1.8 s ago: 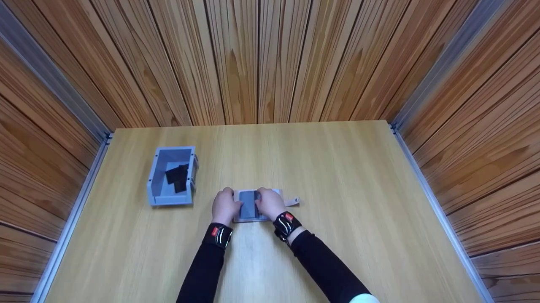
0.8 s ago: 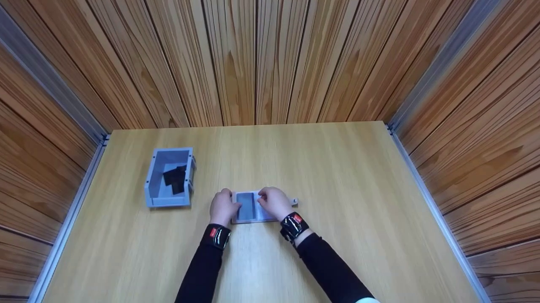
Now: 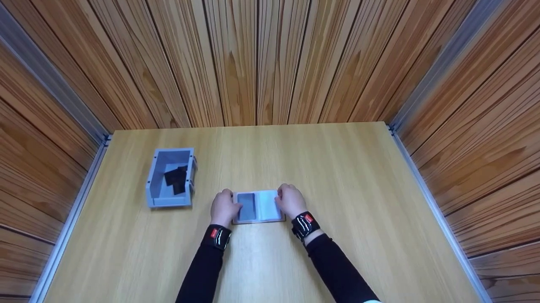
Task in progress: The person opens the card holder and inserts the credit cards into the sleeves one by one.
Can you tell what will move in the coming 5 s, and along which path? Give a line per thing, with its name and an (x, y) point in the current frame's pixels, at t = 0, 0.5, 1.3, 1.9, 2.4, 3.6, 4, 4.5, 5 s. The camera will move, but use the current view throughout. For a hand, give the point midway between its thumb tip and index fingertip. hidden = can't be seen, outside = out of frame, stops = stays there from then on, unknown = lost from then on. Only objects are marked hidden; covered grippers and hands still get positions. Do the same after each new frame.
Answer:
left hand: (241, 201) (241, 201) (236, 195) (208, 171) (183, 168) (182, 176) stops

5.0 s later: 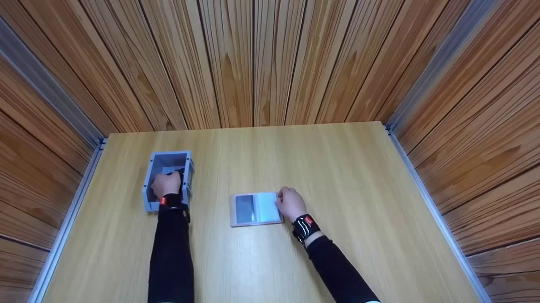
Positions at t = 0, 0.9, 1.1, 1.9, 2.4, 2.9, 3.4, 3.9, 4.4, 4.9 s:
black credit card: hidden (172, 171) (172, 171) (172, 169) (166, 160) (178, 151) (193, 154) (213, 165) (226, 175) (244, 188)
left hand: (177, 178) (169, 172) (170, 171) (168, 172) (159, 164) (169, 157) (183, 156) (203, 162) (217, 170) (236, 180)

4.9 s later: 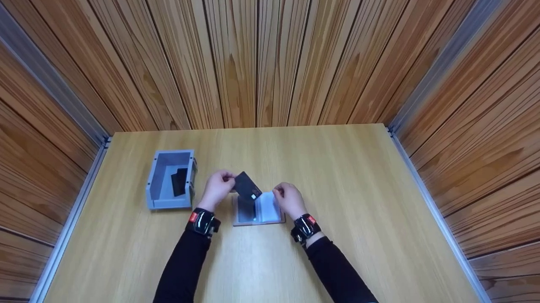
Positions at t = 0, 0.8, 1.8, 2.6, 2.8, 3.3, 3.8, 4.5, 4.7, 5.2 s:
black credit card: (246, 187) (259, 197) (262, 189) (253, 190) (251, 192) (249, 202) (250, 205) stops
left hand: (239, 180) (253, 187) (257, 187) (250, 187) (249, 189) (249, 197) (250, 200) (252, 202) stops
right hand: (279, 192) (268, 191) (272, 185) (277, 187) (280, 190) (282, 198) (282, 202) stops

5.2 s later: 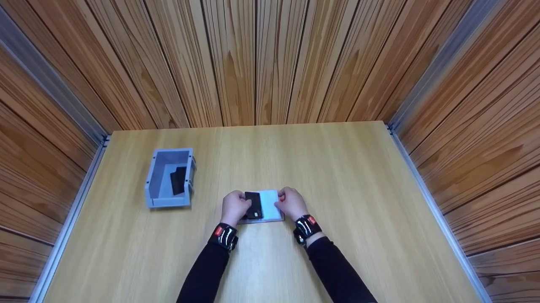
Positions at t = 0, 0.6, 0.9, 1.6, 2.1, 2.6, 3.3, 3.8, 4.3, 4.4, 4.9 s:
black credit card: (253, 205) (258, 205) (261, 205) stops
left hand: (252, 202) (257, 201) (258, 200) (262, 200) (260, 201) (253, 198) (237, 197) (237, 202) stops

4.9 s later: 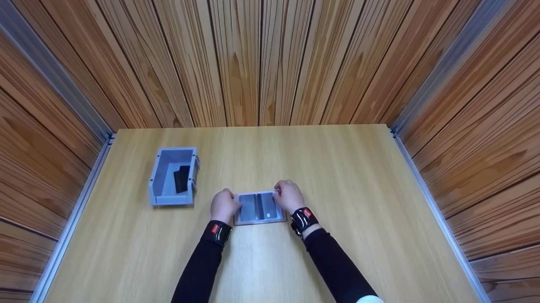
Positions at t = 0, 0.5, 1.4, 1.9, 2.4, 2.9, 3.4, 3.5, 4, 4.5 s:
black credit card: (267, 205) (267, 205) (266, 205) (263, 204) (253, 205) (249, 206) stops
left hand: (240, 202) (241, 202) (241, 202) (239, 203) (239, 203) (239, 202) (239, 203) (239, 203) (239, 203) (229, 188)
right hand: (279, 193) (277, 194) (275, 191) (269, 185) (261, 199) (258, 204) stops

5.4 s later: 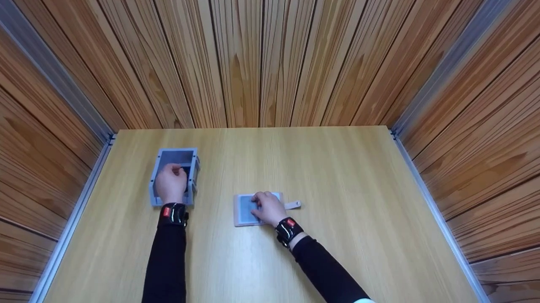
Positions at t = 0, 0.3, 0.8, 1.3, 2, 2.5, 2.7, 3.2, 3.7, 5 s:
black credit card: (186, 173) (186, 173) (186, 173) (186, 173) (185, 176) (186, 177) (186, 177) (185, 177) (186, 176) (186, 151)
left hand: (184, 169) (184, 171) (185, 176) (185, 180) (185, 180) (187, 179) (187, 179) (185, 179) (185, 181) (183, 154)

